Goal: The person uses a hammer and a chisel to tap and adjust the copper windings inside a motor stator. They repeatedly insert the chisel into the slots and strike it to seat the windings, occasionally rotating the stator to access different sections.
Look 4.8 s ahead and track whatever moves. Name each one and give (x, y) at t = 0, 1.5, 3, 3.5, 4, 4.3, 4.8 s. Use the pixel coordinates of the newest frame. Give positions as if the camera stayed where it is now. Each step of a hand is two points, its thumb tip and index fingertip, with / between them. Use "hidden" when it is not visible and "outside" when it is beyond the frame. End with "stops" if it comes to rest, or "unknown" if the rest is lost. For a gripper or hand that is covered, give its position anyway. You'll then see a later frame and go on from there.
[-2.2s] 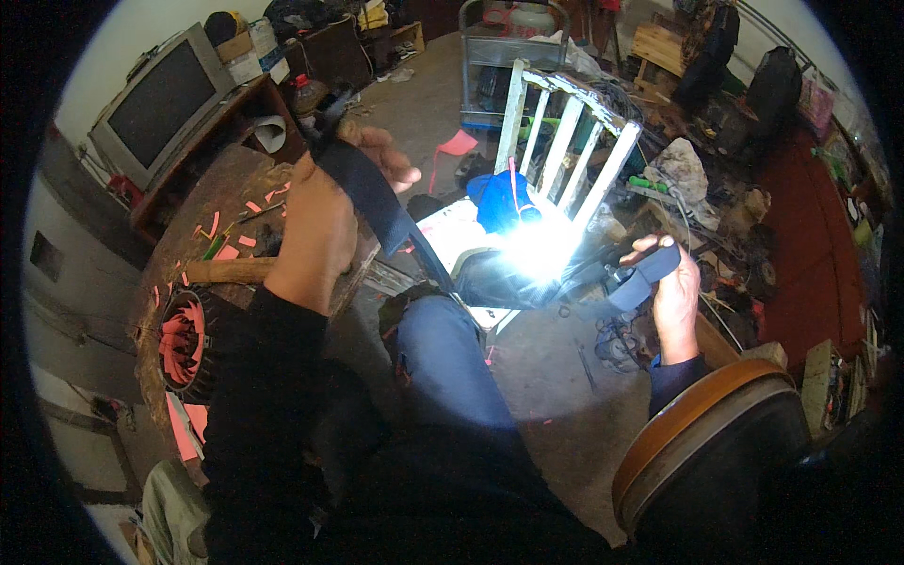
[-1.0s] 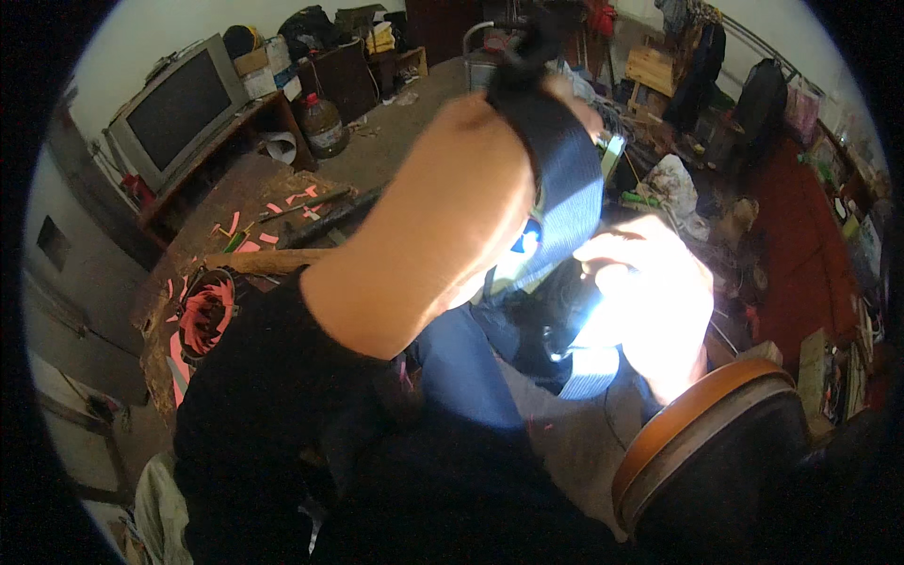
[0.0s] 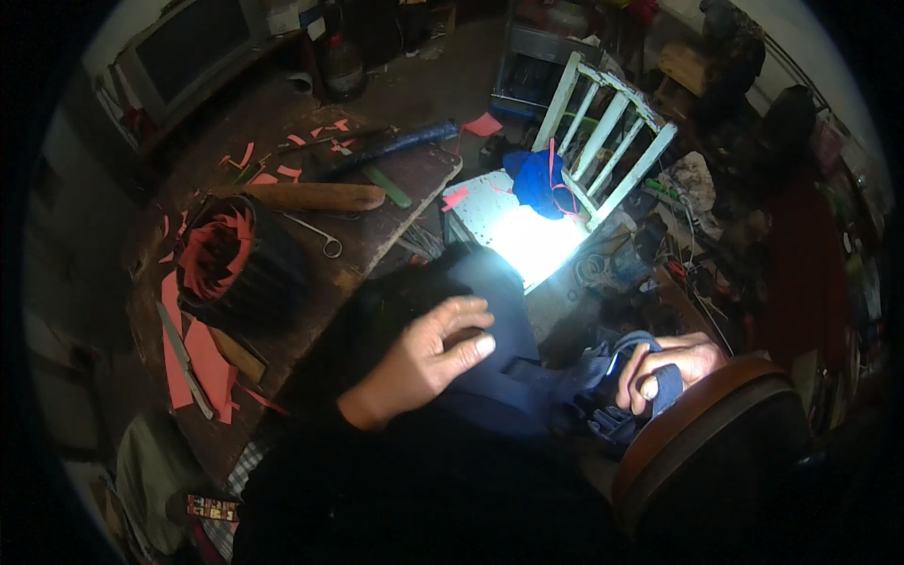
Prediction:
left hand: (483, 341)/(487, 302) (338, 387)/(338, 365) (339, 179)/(343, 203) (299, 232)/(306, 262) unknown
right hand: (633, 406)/(632, 400) (720, 209)/(695, 230) (843, 138)/(807, 152) (847, 120)/(807, 132) unknown

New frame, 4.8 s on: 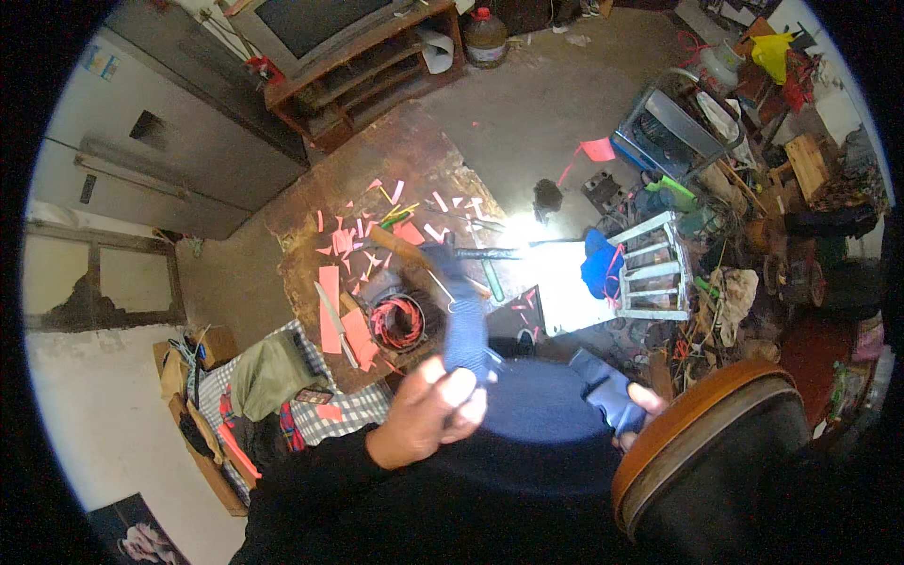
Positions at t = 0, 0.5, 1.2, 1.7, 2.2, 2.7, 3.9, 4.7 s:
dark waist bag with buckle strap: (600, 388) (578, 383) (568, 368) (558, 366) (554, 375) (547, 382) hidden hidden
left hand: (455, 364)/(479, 370) (537, 410)/(528, 382) (550, 369)/(556, 372) (539, 381)/(551, 356) (548, 403)/(552, 354) (528, 407)/(540, 383) (476, 403)/(505, 351) (489, 347)/(497, 332)
right hand: (631, 427)/(627, 395) (590, 414)/(594, 365) (592, 408)/(593, 360) (576, 402)/(576, 365) (566, 405)/(560, 384) (562, 407)/(558, 392) (599, 353)/(610, 339) (667, 326)/(675, 320)

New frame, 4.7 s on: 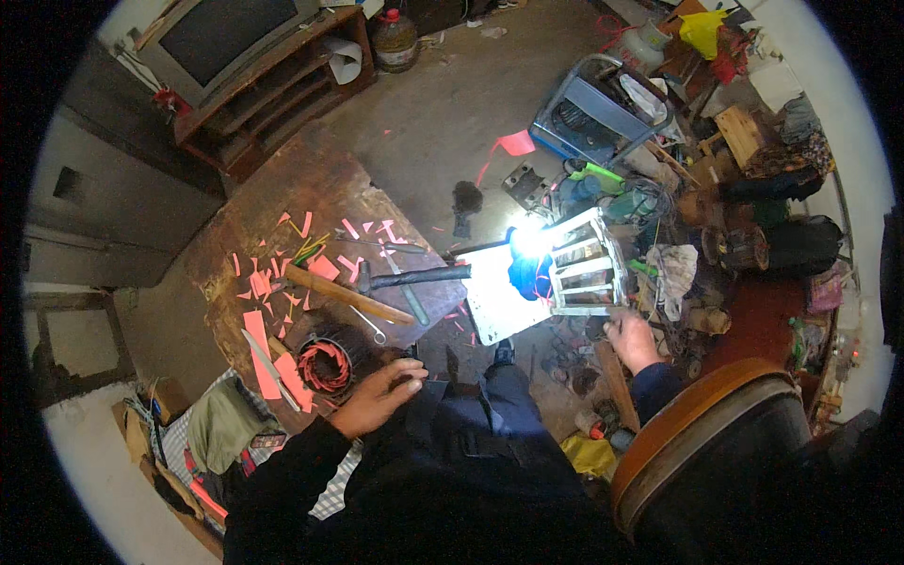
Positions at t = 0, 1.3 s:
white wooden chair: (544, 280) (557, 253)
blue cloth with pink strings: (530, 268) (553, 275)
left hand: (417, 386)/(424, 368) (551, 288)/(547, 285)
right hand: (606, 327)/(613, 320) (608, 282)/(609, 282)

